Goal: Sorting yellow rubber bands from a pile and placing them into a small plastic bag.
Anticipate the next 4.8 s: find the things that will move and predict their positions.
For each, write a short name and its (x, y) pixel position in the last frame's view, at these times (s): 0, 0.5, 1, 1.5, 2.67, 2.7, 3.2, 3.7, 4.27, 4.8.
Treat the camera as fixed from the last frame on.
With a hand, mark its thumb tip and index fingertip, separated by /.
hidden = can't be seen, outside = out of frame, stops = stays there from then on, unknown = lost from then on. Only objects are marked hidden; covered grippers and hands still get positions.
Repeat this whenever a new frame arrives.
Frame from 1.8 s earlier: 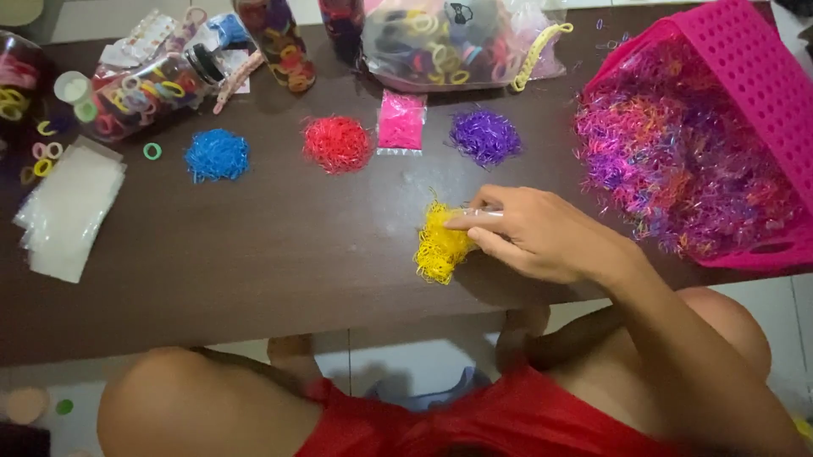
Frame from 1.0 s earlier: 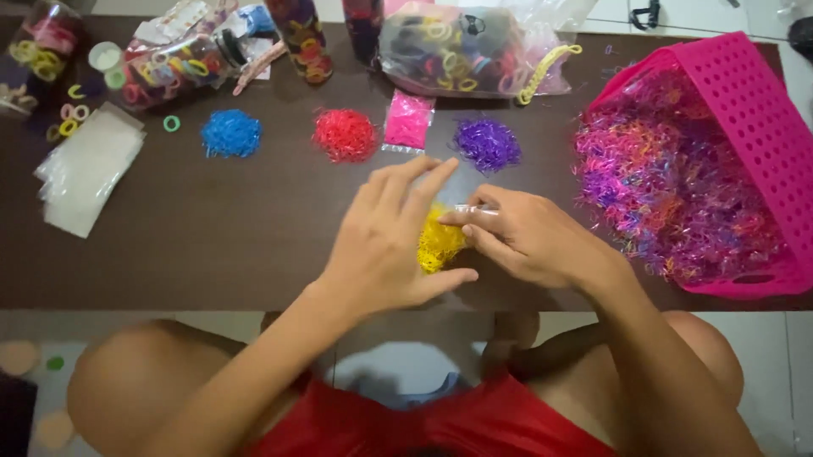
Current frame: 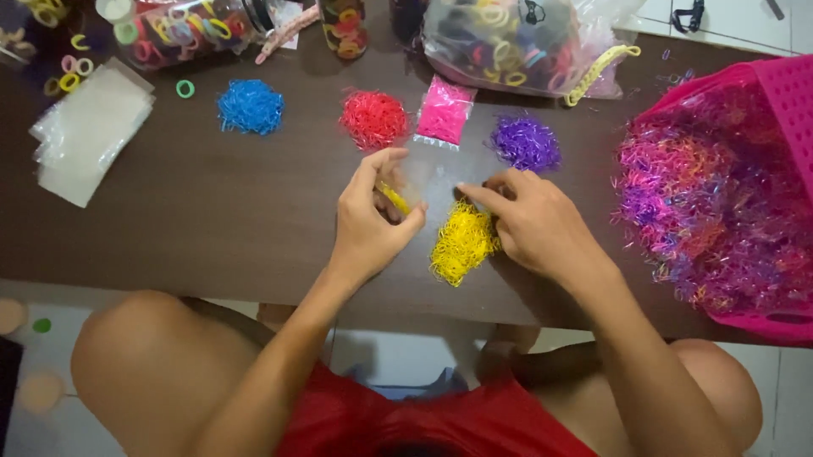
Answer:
small clear plastic bag with yellow bands: (408, 190) (405, 194) (404, 194) (405, 197) (406, 201) (406, 201) (408, 200) (412, 204) (455, 247) (466, 265)
pinch of yellow rubber bands: hidden hidden hidden hidden (494, 244) (494, 244) (503, 235) (495, 237) (499, 231) (484, 259)
left hand: (421, 210)/(402, 155) (422, 211)/(401, 158) (423, 213)/(402, 159) (424, 214)/(403, 160) (423, 217)/(403, 164) (422, 217)/(403, 164) (423, 217)/(405, 166) (424, 223)/(411, 170) (452, 268)/(458, 212) (445, 299)/(469, 211)
right hand: (501, 213)/(464, 193) (530, 221)/(507, 222) (522, 221)/(496, 224) (508, 233)/(508, 229) (499, 246)/(514, 245) (499, 244)/(514, 245) (510, 235)/(524, 231) (501, 241)/(508, 235) (499, 238)/(501, 239) (499, 268)/(492, 256)

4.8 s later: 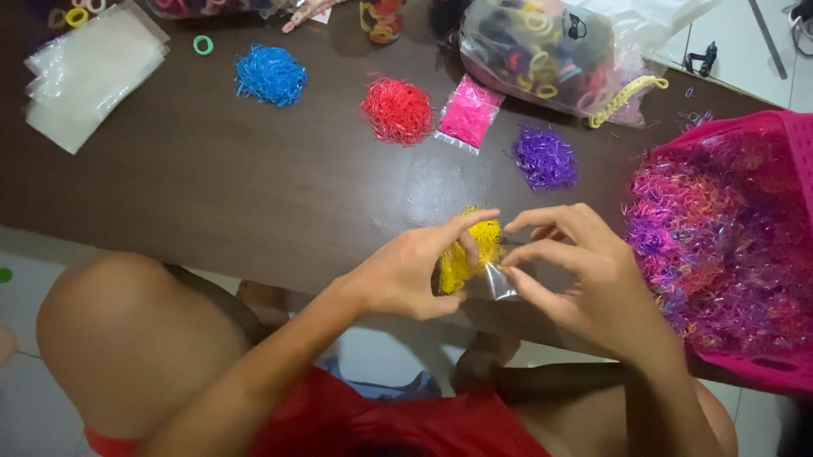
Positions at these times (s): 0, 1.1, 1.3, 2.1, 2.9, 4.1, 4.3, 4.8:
small clear plastic bag with yellow bands: (480, 269) (469, 258) (467, 259) (475, 256) (477, 241) (465, 101) (491, 112) (484, 127)
left hand: (452, 300)/(492, 215) (452, 287)/(489, 219) (450, 287)/(488, 220) (463, 259)/(474, 225) (467, 265)/(473, 197) (468, 146)/(467, 66) (486, 157)/(489, 85) (470, 165)/(479, 110)
right hand: (516, 277)/(511, 264) (478, 274)/(462, 263) (477, 274)/(458, 258) (498, 273)/(466, 244) (500, 251)/(471, 227) (532, 245)/(527, 234) (520, 240)/(514, 225) (533, 224)/(530, 215)

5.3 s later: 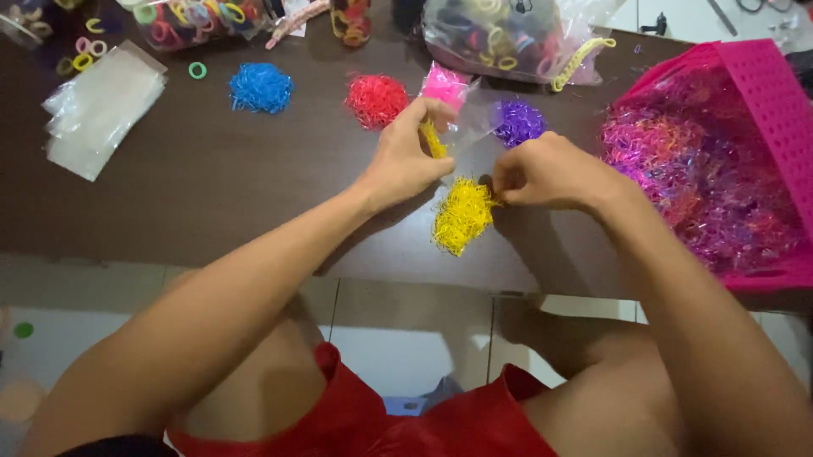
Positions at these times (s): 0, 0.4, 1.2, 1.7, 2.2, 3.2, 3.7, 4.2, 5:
small clear plastic bag with yellow bands: (457, 131) (447, 130) (450, 138) (451, 139) (457, 140) (482, 150) (498, 176) (490, 166) (483, 180)
pinch of yellow rubber bands: (497, 202) (491, 203) (497, 200) (507, 191) (508, 196) (522, 129) (516, 145) hidden hidden
left hand: (441, 165)/(448, 117) (431, 164)/(440, 116) (432, 171)/(443, 122) (433, 173)/(446, 126) (439, 175)/(449, 128) (464, 186)/(471, 142) (476, 214)/(492, 165) (473, 202)/(486, 151) (471, 204)/(486, 153)
right hand: (507, 200)/(501, 192) (509, 218)/(506, 198) (508, 199)/(500, 195) (522, 200)/(519, 191) (516, 199)/(522, 189) (532, 138)/(534, 129) (528, 155)/(523, 142) (509, 167)/(487, 157) (496, 144)/(481, 169)

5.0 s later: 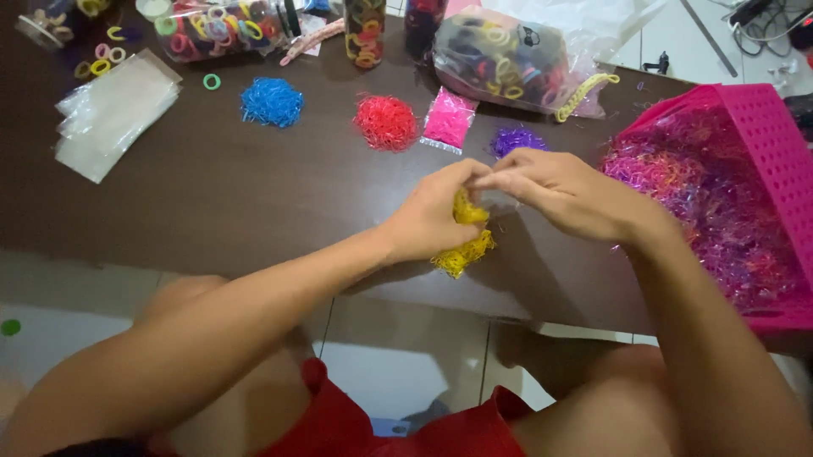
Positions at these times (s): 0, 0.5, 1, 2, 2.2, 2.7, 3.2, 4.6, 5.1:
small clear plastic bag with yellow bands: (485, 203) (433, 126) (436, 136) (451, 138) (462, 148) (480, 182) (476, 173) (499, 160) (488, 162)
left hand: (473, 226)/(489, 177) (438, 167)/(440, 117) (443, 172)/(443, 123) (447, 181)/(451, 127) (447, 189)/(458, 136) (457, 213)/(478, 166) (464, 206)/(481, 154) (480, 179)/(486, 149) (491, 178)/(488, 150)
right hand: (500, 170)/(484, 193) (503, 224)/(488, 193) (488, 218)/(495, 210) (514, 199)/(516, 194) (535, 178)/(534, 172) (545, 172)/(540, 162) (523, 175)/(511, 172) (535, 153)/(517, 152) (520, 151)/(500, 155)

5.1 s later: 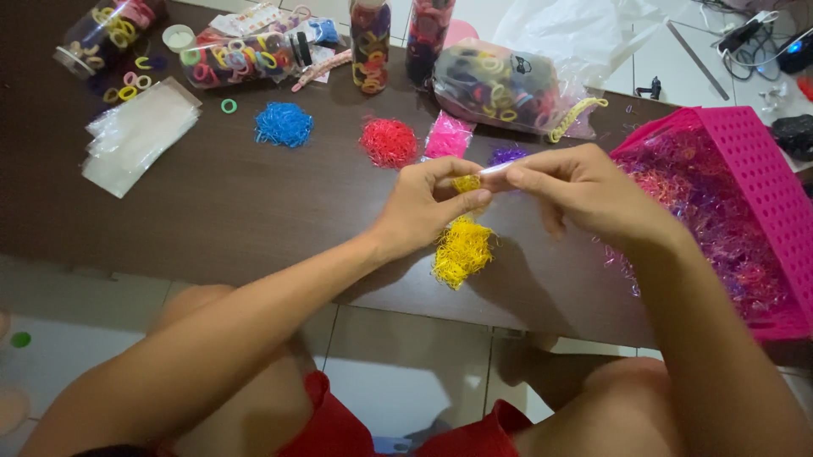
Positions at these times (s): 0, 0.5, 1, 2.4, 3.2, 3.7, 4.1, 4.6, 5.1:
small clear plastic bag with yellow bands: (485, 182) (487, 185) (485, 189) (476, 192) (403, 116) (407, 123) (433, 149) (461, 184) (472, 197)
left hand: (489, 197)/(486, 171) (485, 214)/(487, 168) (488, 216)/(490, 175) (467, 209)/(485, 153) (432, 148)/(412, 91) (435, 155)/(418, 97) (444, 178)/(439, 121) (448, 213)/(466, 157) (456, 221)/(476, 168)
right hand: (514, 171)/(497, 175) (519, 176)/(490, 198) (513, 180)/(489, 191) (507, 198)/(485, 168) (498, 239)/(505, 234) (511, 222)/(510, 219) (513, 227)/(509, 222) (527, 183)/(530, 182) (538, 162)/(533, 158)

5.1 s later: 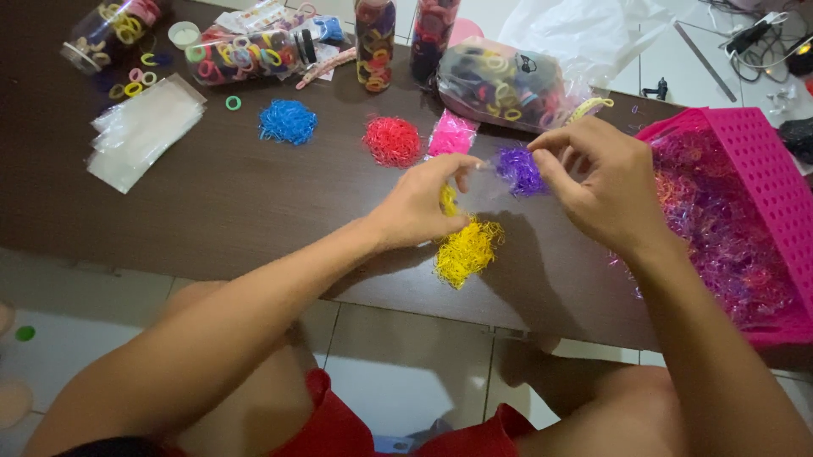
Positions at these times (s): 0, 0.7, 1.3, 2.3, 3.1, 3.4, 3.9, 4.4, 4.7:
small clear plastic bag with yellow bands: (473, 192) (435, 152) (453, 172) (471, 199) (485, 174) (481, 172) (486, 187) (487, 202) (484, 201)
left hand: (457, 216)/(477, 163) (431, 183)/(440, 125) (439, 203)/(457, 148) (464, 224)/(484, 164) (472, 166)/(472, 152) (475, 166)/(473, 150) (480, 194)/(482, 175) (479, 206)/(482, 189) (477, 202)/(475, 195)
right hand: (539, 156)/(535, 152) (509, 227)/(508, 223) (527, 164)/(525, 157) (487, 199)/(473, 194) (510, 169)/(482, 178) (519, 159)/(481, 174) (511, 166)/(497, 195) (517, 163)/(506, 192) (526, 168)/(510, 181)

